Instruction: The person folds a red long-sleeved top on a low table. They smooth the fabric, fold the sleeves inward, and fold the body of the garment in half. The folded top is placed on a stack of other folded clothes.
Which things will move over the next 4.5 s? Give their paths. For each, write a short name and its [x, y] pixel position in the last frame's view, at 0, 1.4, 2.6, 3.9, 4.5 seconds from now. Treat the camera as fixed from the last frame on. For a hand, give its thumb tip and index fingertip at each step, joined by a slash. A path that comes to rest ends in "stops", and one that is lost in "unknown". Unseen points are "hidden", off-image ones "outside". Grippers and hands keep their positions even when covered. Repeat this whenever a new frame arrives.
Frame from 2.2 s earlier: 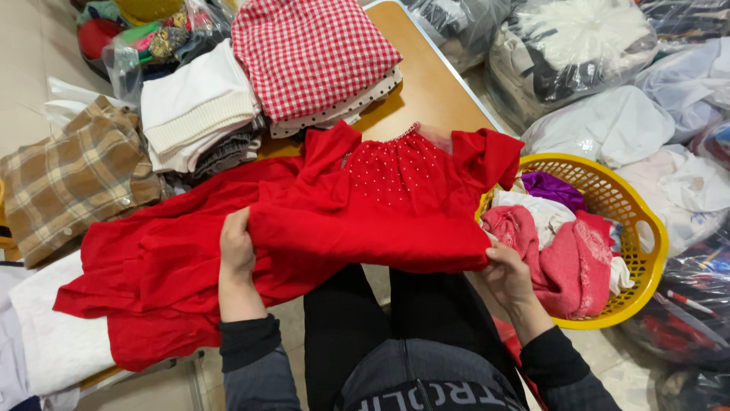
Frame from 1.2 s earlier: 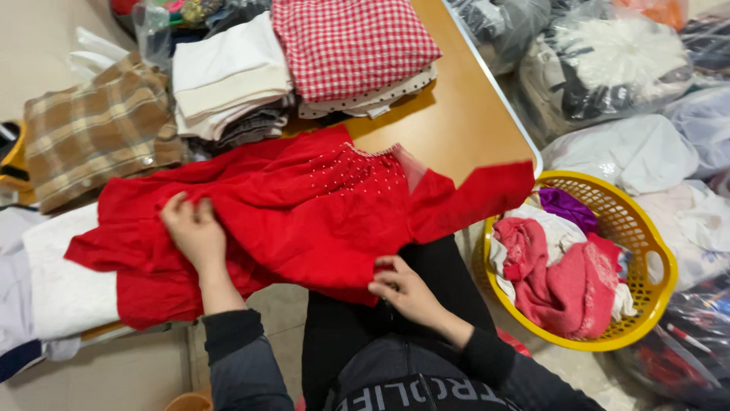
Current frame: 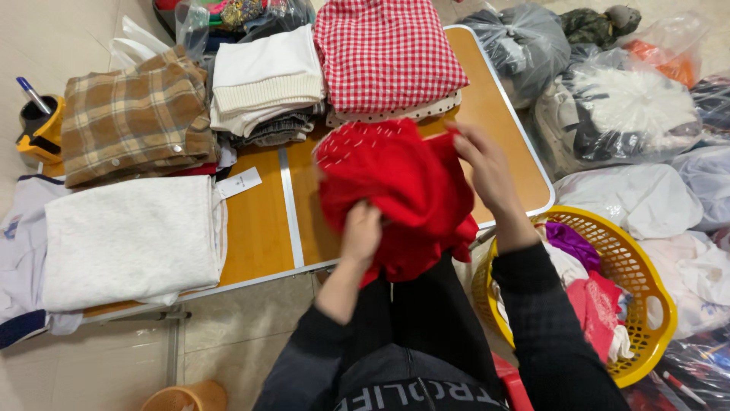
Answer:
red beaded long-sleeved top: [394, 194] [375, 245] [382, 252] [387, 257] [391, 258]
left hand: [375, 202]/[383, 198] [309, 332]/[305, 327] [336, 226]/[321, 202] [410, 301]/[421, 283] [414, 317]/[429, 292]
right hand: [462, 145]/[453, 134] [504, 283]/[500, 288] [416, 199]/[417, 180] [462, 207]/[479, 215] [505, 185]/[505, 178]

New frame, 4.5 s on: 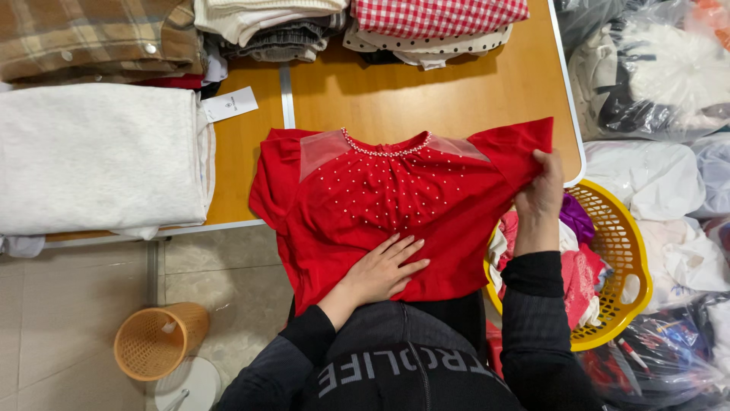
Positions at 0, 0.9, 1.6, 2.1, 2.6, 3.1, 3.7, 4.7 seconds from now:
left hand: [407, 282]/[427, 260] [274, 175]/[256, 175] [251, 175]/[236, 168] [381, 242]/[392, 229] [382, 237]/[394, 224] [383, 236]/[394, 224] [381, 230]/[392, 219] [439, 195]/[442, 184]
right hand: [537, 151]/[540, 142] [324, 225]/[343, 158] [350, 233]/[357, 177] [514, 159]/[522, 173] [537, 157]/[521, 147] [601, 145]/[616, 121] [576, 170]/[561, 187] [551, 181]/[550, 179]

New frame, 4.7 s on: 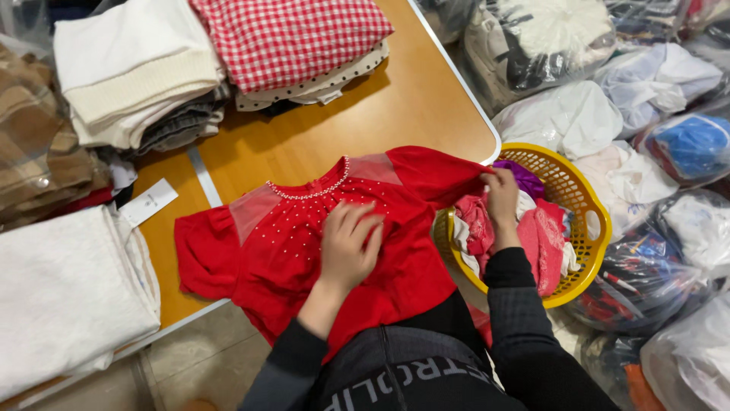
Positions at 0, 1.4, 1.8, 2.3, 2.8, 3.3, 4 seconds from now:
red beaded long-sleeved top: [340, 253] [330, 266] [324, 263] [319, 273] [316, 275] [327, 266] [323, 277]
left hand: [378, 231]/[377, 220] [333, 239]/[330, 242] [336, 264]/[325, 264] [189, 297]/[158, 304] [176, 296]/[165, 312] [243, 259]/[241, 263] [86, 309]/[112, 302]
right hand: [484, 173]/[483, 172] [351, 368]/[338, 358] [345, 380]/[331, 350] [333, 322]/[318, 302] [257, 302]/[250, 269] [276, 280]/[262, 259] [262, 292]/[261, 256]

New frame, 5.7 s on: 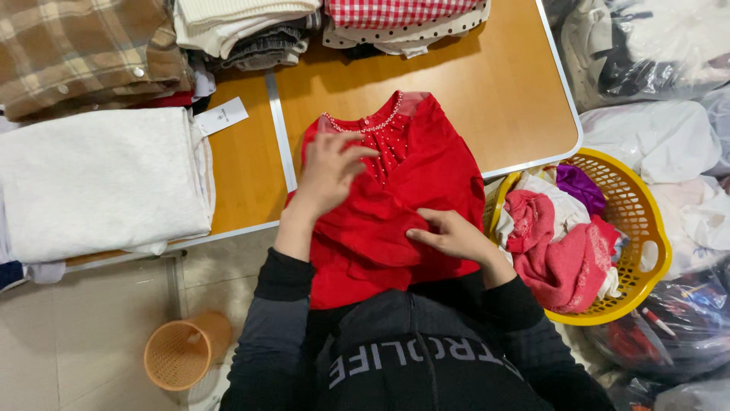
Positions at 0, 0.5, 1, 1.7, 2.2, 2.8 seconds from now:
left hand: [362, 168]/[372, 155] [364, 183]/[341, 179] [336, 159]/[331, 143] [353, 158]/[351, 140] [382, 199]/[374, 165] [320, 157]/[304, 153]
right hand: [409, 234]/[405, 224] [427, 252]/[427, 243] [441, 239]/[443, 236] [450, 237]/[459, 225] [463, 180]/[474, 173] [441, 138]/[450, 123]

